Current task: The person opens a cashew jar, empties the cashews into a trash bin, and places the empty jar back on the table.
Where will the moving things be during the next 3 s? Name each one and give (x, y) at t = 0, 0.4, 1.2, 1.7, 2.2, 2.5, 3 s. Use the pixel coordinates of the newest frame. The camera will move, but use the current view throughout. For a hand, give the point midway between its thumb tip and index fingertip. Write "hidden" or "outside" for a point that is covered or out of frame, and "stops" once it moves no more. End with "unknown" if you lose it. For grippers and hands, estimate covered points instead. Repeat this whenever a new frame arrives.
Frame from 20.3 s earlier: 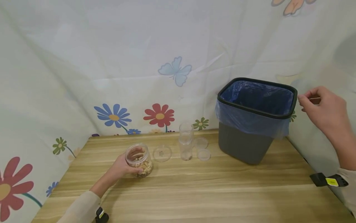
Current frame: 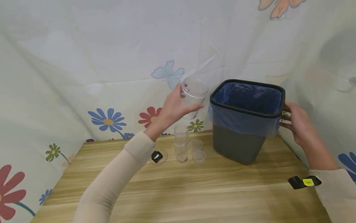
clear plastic cashew jar: (193, 97) (188, 102) (181, 115) (174, 125) (156, 129) (146, 135) hidden
left hand: (191, 96) (187, 101) (179, 114) (174, 123) (156, 127) (146, 133) unknown
right hand: (274, 102) (285, 103) (252, 119) (215, 146) (205, 167) (207, 171) unknown

